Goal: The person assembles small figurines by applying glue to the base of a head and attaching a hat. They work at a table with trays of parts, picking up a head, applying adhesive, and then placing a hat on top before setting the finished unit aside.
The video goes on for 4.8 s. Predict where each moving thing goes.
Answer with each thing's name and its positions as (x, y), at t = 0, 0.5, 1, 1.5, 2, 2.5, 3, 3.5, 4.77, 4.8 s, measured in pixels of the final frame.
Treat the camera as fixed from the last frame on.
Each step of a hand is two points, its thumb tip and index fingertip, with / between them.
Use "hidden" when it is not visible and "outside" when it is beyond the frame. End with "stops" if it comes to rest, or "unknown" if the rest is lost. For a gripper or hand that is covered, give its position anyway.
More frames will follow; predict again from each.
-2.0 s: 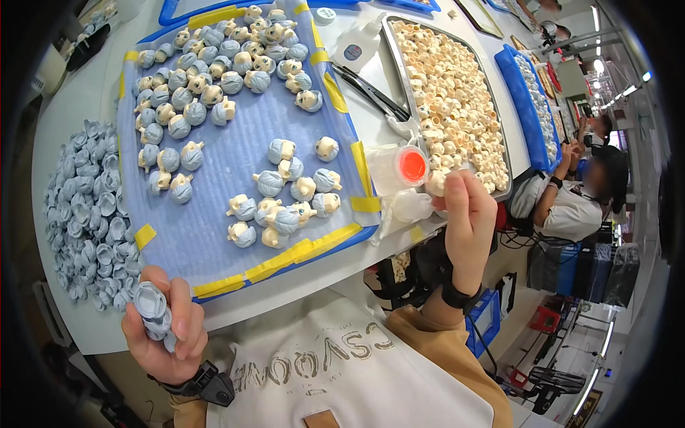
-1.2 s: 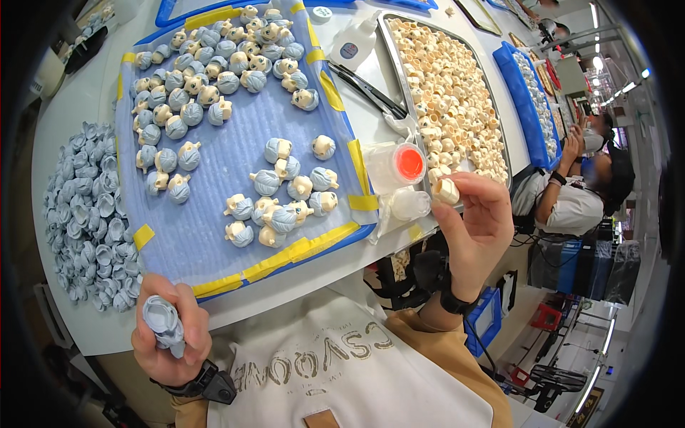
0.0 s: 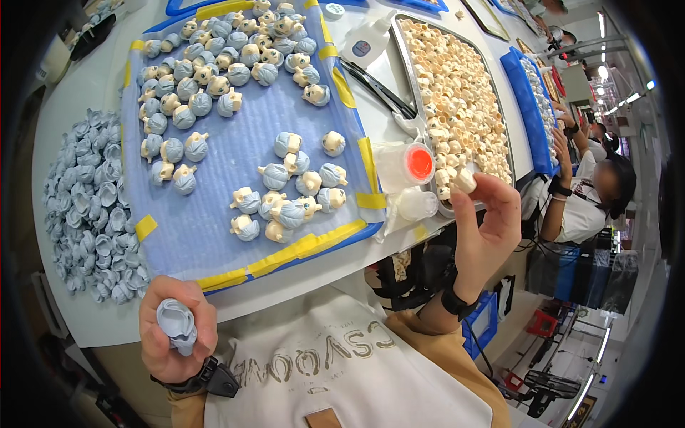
cream figurine head: (464, 182) (441, 183) (437, 180) (436, 181) (334, 337) (304, 334) (275, 338) (276, 317) (196, 198) (196, 198)
light blue figurine hat: (174, 318) (173, 315) (173, 312) (175, 312) (277, 316) (278, 327) (254, 334) (265, 323) (198, 210) (198, 210)
bunch of light blue hats: (184, 342) (182, 341) (181, 338) (184, 338) (231, 324) (228, 335) (221, 350) (236, 355) (219, 331) (219, 331)
left hand: (148, 330)/(186, 297) (149, 328)/(181, 296) (144, 324)/(184, 291) (147, 324)/(186, 291) (261, 339)/(287, 301) (293, 354)/(267, 306) (282, 353)/(252, 325) (278, 335)/(247, 316) (226, 326)/(241, 287) (227, 325)/(242, 287)
right hand: (449, 193)/(476, 176) (442, 187)/(451, 175) (435, 187)/(448, 177) (422, 195)/(450, 186) (326, 370)/(326, 312) (292, 371)/(306, 317) (284, 369)/(295, 324) (274, 344)/(271, 301) (478, 156)/(478, 147) (479, 156)/(479, 149)

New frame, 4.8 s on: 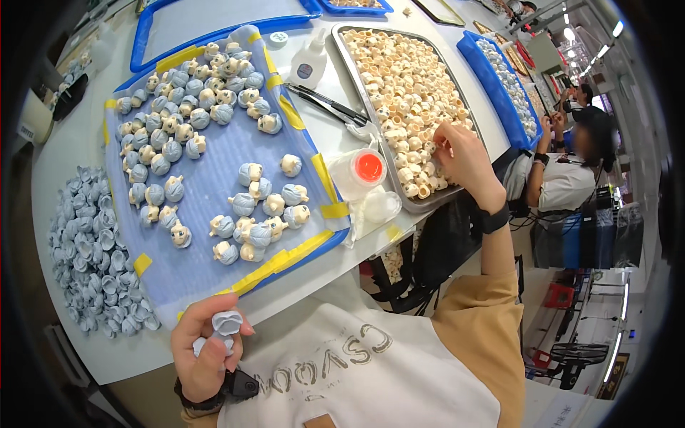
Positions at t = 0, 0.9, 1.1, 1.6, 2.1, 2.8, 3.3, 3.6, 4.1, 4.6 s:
cream figurine head: (443, 150) (226, 341) (239, 328) (334, 224) (389, 164) (386, 161) (385, 159) (386, 158) (388, 166) (390, 168)
light blue figurine hat: (226, 322) hidden hidden hidden (259, 303) stops
bunch of light blue hats: (211, 346) hidden hidden (252, 313) (237, 305) stops
left hand: (214, 338)/(229, 306) (208, 352)/(240, 334) (218, 345)/(256, 343) (275, 320)/(285, 319) (273, 317)/(277, 305) (271, 317)/(275, 303) (269, 312)/(279, 296) stops
right hand: (444, 147)/(442, 140) (261, 355)/(245, 338) (265, 345)/(249, 336) (324, 304)/(307, 293) (402, 167)/(381, 151) (397, 167)/(376, 150) (393, 166)/(381, 152) (396, 166)/(379, 147) (391, 174)/(393, 159) (387, 147)/(409, 167)

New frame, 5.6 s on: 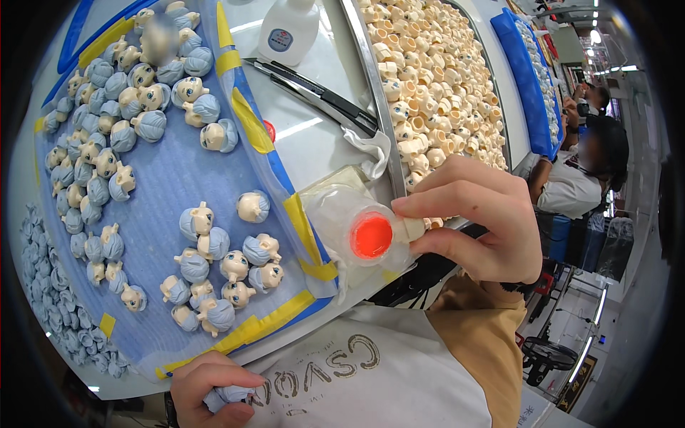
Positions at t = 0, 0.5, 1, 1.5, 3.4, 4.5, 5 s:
cream figurine head: (408, 228) (404, 230) (414, 226) (435, 221) (414, 256) (413, 216) (407, 217)
right hand: (417, 251)/(406, 208) (411, 232)/(413, 228) (414, 233)/(423, 230) (438, 229)/(448, 212) (417, 224)/(425, 256) (424, 218)/(428, 213) (418, 216)/(423, 217)

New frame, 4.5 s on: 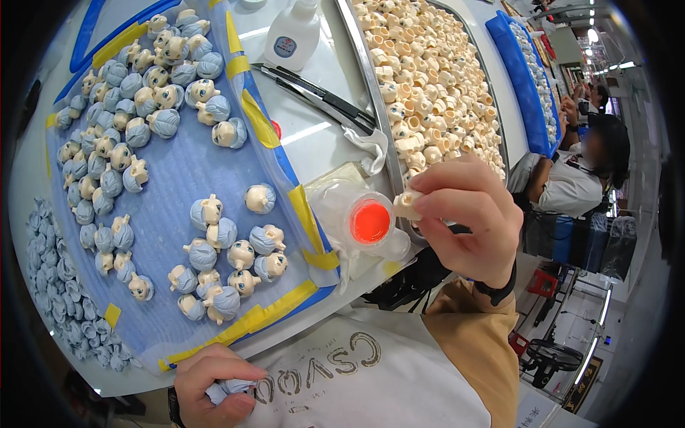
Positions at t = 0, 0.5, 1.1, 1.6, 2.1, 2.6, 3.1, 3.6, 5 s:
cream figurine head: (408, 205) (402, 206) (405, 218) (407, 222) (407, 235) (435, 242) (442, 355) (341, 427) (386, 217)
light blue figurine hat: (238, 385) (238, 384) (238, 383) (238, 383) (238, 382) (228, 384) (208, 394) (195, 396) (220, 394)
bunch of light blue hats: (216, 394) (217, 392) (216, 392) (217, 391) (218, 391) (206, 392) (190, 405) (197, 416) (198, 401)
left hand: (256, 402)/(255, 371) (257, 402)/(256, 369) (256, 403)/(255, 368) (258, 401)/(257, 368) (257, 400)/(256, 367) (218, 391)/(235, 364) (210, 407)/(209, 361) (174, 415)/(199, 361) (211, 415)/(223, 369)
right hand: (420, 208)/(421, 201) (414, 207)/(416, 205) (409, 242)/(416, 199) (410, 244)/(415, 209) (417, 230)/(414, 229) (444, 252)/(429, 230) (451, 378)/(442, 331) outside/(310, 401) (400, 227)/(394, 213)

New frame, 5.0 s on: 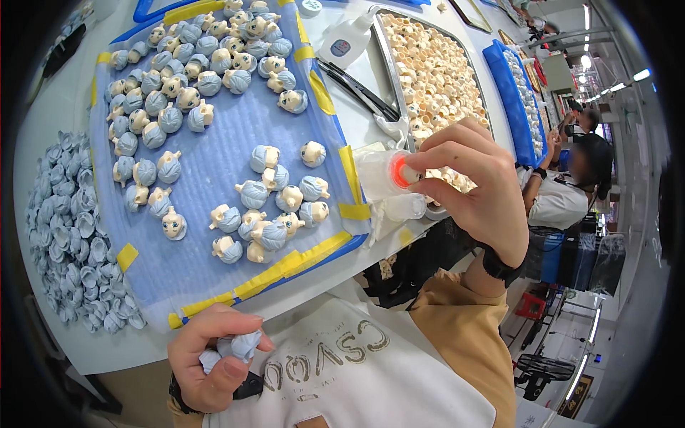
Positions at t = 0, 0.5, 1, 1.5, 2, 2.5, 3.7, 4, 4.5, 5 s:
cream figurine head: (411, 172) (404, 170) (427, 170) (321, 359) (336, 374) (294, 347) (209, 255) (196, 237) stops
light blue figurine hat: (245, 345) (242, 350) (241, 341) (273, 331) (288, 375) (281, 347) (210, 268) (198, 250) stops
bunch of light blue hats: (216, 355) (214, 362) (210, 356) (226, 352) (231, 381) (227, 365) (145, 402) (168, 385) (163, 368) (154, 365)
white glue squeeze bottle: (346, 42) (346, 42) (346, 42) (346, 42) (346, 42) (346, 42) (346, 42) (346, 42) (352, 34) (471, 194)
left hand: (234, 367)/(247, 320) (232, 368)/(244, 321) (230, 362)/(240, 315) (260, 365)/(260, 300) (280, 416)/(263, 348) (287, 376)/(264, 326) (154, 397)/(125, 348) (142, 387)/(174, 357) (128, 358)/(148, 329) (118, 355)/(149, 340)
right hand: (420, 184)/(418, 166) (418, 181)/(420, 170) (433, 185)/(439, 164) (320, 368)/(336, 342) (344, 386)/(336, 347) (310, 354)/(300, 343) (223, 312)/(196, 269) (429, 189)/(445, 128) (356, 42)/(370, 37) (471, 199)/(461, 167)

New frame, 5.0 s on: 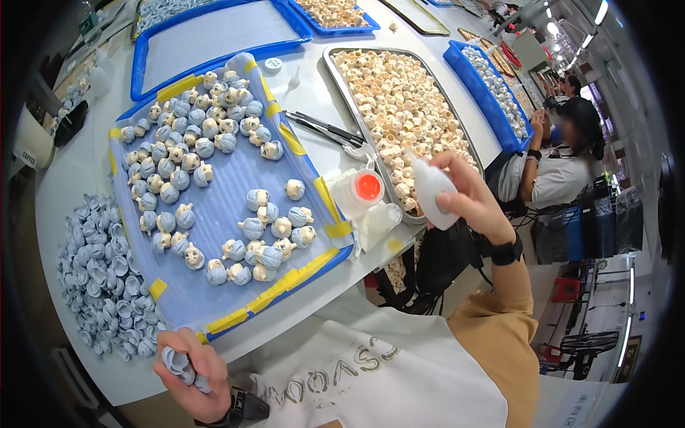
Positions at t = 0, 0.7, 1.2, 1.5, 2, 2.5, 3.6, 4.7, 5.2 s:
white glue squeeze bottle: (435, 193) (429, 203) stops
left hand: (152, 359)/(179, 347) (150, 357)/(176, 337) (150, 354)/(175, 334) (151, 349)/(169, 325) (153, 350)/(170, 326) (154, 351)/(173, 330) (155, 357)/(182, 335) stops
right hand: (438, 197)/(427, 171) (431, 210)/(419, 181) (432, 212)/(419, 181) (432, 212)/(419, 181) (432, 210)/(422, 176) (431, 215)/(421, 184) (432, 216)/(421, 184) (430, 215)/(420, 184) (437, 210)/(424, 180)

